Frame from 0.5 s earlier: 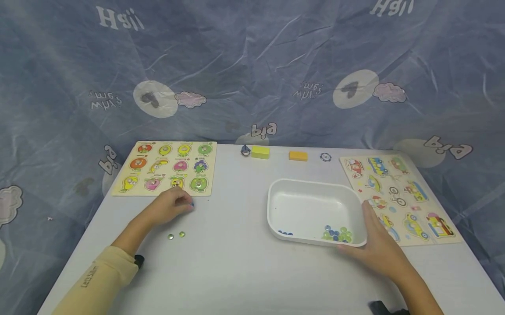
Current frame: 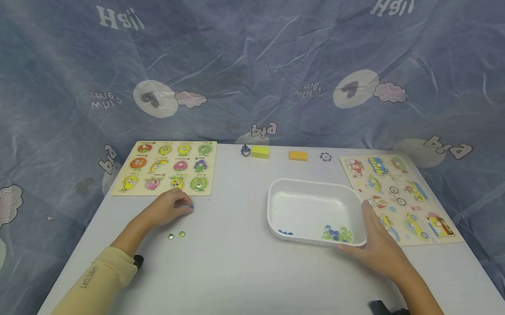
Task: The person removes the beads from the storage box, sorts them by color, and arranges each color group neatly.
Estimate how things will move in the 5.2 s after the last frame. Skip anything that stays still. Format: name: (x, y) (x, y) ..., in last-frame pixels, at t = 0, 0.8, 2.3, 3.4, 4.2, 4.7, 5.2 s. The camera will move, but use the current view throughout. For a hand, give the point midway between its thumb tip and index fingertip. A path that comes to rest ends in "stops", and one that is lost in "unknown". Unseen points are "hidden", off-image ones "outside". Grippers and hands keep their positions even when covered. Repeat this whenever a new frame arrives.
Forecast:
blue glass bead: (327, 227) (327, 227) (327, 227) (327, 227) (330, 227) (332, 220) (327, 196)
left hand: (197, 209) (197, 211) (314, 212) (336, 226) (336, 229) (338, 222) (336, 200)

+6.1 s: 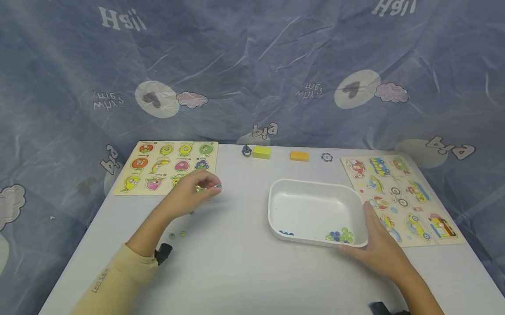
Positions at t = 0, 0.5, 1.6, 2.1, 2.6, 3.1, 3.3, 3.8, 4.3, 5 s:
blue glass bead: (219, 186) (201, 201) (200, 208) stops
left hand: (226, 189) (207, 202) (206, 211) (207, 211) (207, 204) (226, 188) (258, 199) (318, 213) (334, 224) (333, 232)

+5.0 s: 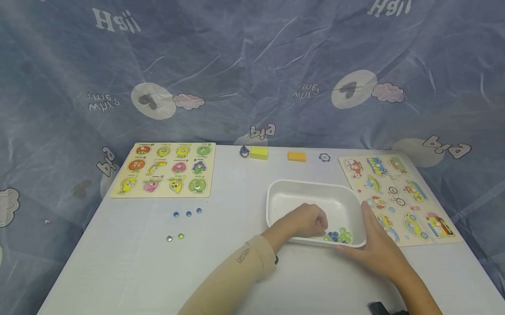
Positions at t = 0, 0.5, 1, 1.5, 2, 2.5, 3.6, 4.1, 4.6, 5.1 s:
green glass bead: hidden hidden hidden (330, 236) (331, 222) (311, 199) (201, 209) (193, 226) (195, 230) (196, 231)
left hand: (331, 232) (334, 238) (336, 239) (335, 240) (339, 225) (321, 202) (207, 212) (198, 229) (201, 233) (201, 235)

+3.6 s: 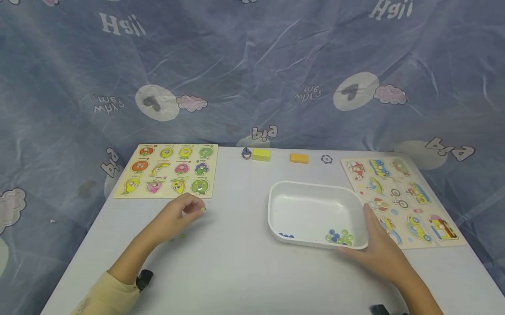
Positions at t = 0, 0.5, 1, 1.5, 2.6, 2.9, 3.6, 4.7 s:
green glass bead: (203, 209) (195, 226) (197, 230) (198, 232) (197, 233) (197, 233) hidden (197, 234)
left hand: (209, 212) (201, 229) (203, 233) (203, 236) (203, 237) (203, 236) (242, 220) (328, 239)

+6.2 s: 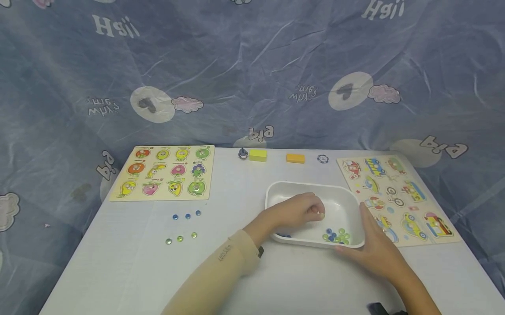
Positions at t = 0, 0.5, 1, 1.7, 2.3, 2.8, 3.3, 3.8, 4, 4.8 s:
green glass bead: (319, 213) (278, 192) (217, 212) (208, 229) stops
left hand: (327, 216) (285, 195) (223, 214) (214, 232) (212, 233) (210, 233) (215, 223) (282, 218) (308, 222) (330, 231)

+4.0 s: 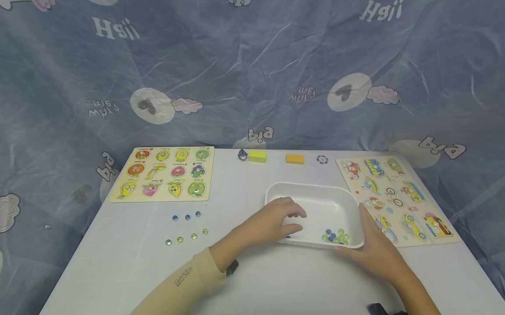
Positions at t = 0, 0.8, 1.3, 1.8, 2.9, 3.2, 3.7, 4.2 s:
green glass bead: (324, 237) (324, 237) (324, 237) (325, 236) (276, 192) (235, 195) (217, 224) (217, 230)
left hand: (308, 223) (329, 232) (328, 234) (332, 239) (283, 195) (244, 198) (224, 227) (224, 233)

